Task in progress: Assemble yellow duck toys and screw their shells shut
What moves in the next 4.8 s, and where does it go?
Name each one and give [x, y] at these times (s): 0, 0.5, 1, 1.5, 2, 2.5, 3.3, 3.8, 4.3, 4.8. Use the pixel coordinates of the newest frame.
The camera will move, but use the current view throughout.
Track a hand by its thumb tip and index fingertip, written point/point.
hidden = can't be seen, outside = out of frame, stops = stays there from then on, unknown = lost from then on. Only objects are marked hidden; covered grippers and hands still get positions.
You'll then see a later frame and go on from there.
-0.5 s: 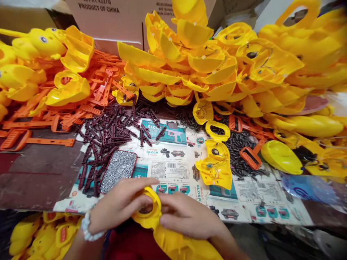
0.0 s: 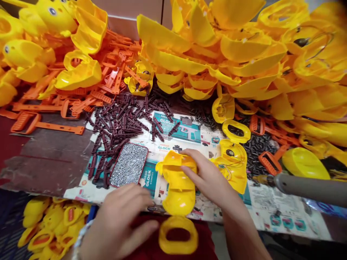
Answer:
yellow duck shell half: [178, 189] [178, 183] [178, 180] [176, 179] [180, 181] [181, 180] [187, 181] [180, 191] [180, 191] [182, 199]
maroon plastic link: [174, 129] [178, 127] [179, 163] [175, 166] [180, 161] [180, 162] [181, 163] [173, 164] [173, 164] [178, 165]
maroon plastic link: [158, 133] [158, 133] [158, 133] [158, 133] [158, 133] [185, 159] [189, 163] stops
orange handle lever: [48, 126] [48, 126] [48, 126] [48, 126] [48, 126] [48, 126] [48, 126] [57, 132] [141, 220] [195, 203]
left hand: [162, 224]/[163, 208] [189, 223]/[183, 201] [193, 205]/[188, 196] [193, 202]/[192, 191] [198, 211]/[190, 199] [199, 209]/[190, 199] [200, 209]/[191, 202] [67, 128]/[67, 125] [139, 190]/[132, 199] [171, 172]/[179, 160]
right hand: [187, 162]/[183, 153] [184, 131]/[180, 129] [179, 161]/[177, 163] [171, 162]/[171, 164] [160, 132]/[160, 135] [188, 155]/[190, 154] [187, 169]/[187, 164] unknown

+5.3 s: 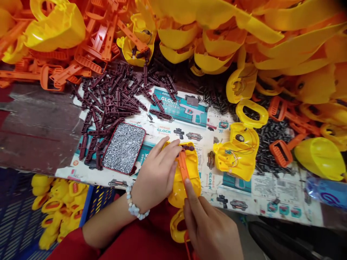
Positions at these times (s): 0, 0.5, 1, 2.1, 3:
maroon plastic link: [189, 148] [182, 147] [180, 150] [190, 151] [192, 150]
orange handle lever: [186, 181] [193, 197] [195, 202] [190, 203] [185, 211]
small black spring: hidden hidden [276, 179] [222, 203] [183, 172]
left hand: [174, 160]/[182, 148] [187, 155]/[185, 146] [188, 153]/[187, 149] [186, 154]/[187, 150] [182, 153]/[183, 149]
right hand: [191, 202]/[186, 181] [227, 193]/[221, 188] [271, 172]/[265, 166] [222, 207]/[222, 202] [187, 176]/[183, 177]

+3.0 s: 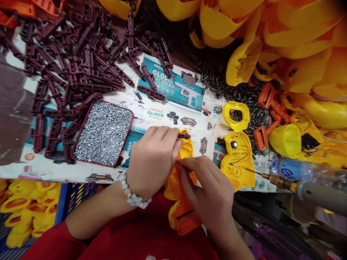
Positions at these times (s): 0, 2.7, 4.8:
yellow duck shell half: [179, 173] [173, 162] [173, 132]
yellow duck shell half with wires: [237, 157] [237, 157] [211, 162]
maroon plastic link: [184, 136] [175, 127] hidden
orange handle lever: [184, 206] [180, 180] [139, 177]
small black spring: [179, 162] [169, 140] hidden
left hand: [177, 140]/[177, 135] [174, 224]/[170, 208] [115, 197]/[131, 172]
right hand: [184, 166]/[179, 167] [226, 192]/[240, 185] [249, 141]/[238, 141]

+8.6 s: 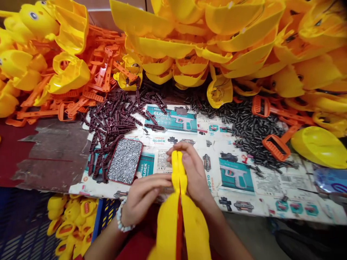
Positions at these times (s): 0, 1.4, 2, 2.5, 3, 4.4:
yellow duck shell half: [168, 224] [171, 222] [160, 228] [168, 160] [156, 169] [154, 178]
yellow duck shell half with wires: [194, 224] [195, 223] [187, 234] [180, 185] [176, 177] [170, 180]
orange handle lever: [179, 227] [184, 227] [171, 236] [191, 199] [208, 166] [204, 169]
left hand: [165, 196]/[171, 186] [189, 198]/[191, 196] [187, 194]/[202, 206] [156, 190]/[156, 156] [160, 171]/[164, 154] [157, 195]/[158, 154]
right hand: [183, 154]/[174, 151] [178, 154]/[170, 165] [195, 153]/[190, 174] [215, 160]/[217, 156] [164, 193]/[174, 158] [163, 189]/[170, 161]

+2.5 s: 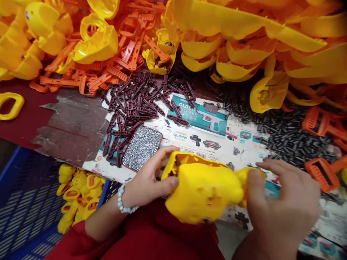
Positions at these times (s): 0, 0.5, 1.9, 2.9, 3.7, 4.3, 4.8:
yellow duck shell half: [192, 159] [178, 167] [172, 175] [175, 168] [175, 176] [209, 176] [204, 172]
yellow duck shell half with wires: [205, 191] [203, 182] [192, 183] [194, 180] [195, 182] [205, 201] [202, 194]
orange handle lever: [223, 213] [253, 180] [244, 182] [246, 177] [249, 182] hidden hidden
left hand: [181, 193]/[179, 152] [182, 170]/[187, 151] [171, 193]/[181, 150] [179, 194]/[184, 150] [177, 191]/[186, 152] [193, 215]/[205, 169] [213, 217]/[199, 158]
right hand: [255, 173]/[253, 168] [188, 198]/[204, 160] [185, 191]/[196, 162] [187, 191]/[198, 162] [187, 193]/[196, 163] [227, 186]/[221, 169] [227, 182]/[215, 168]

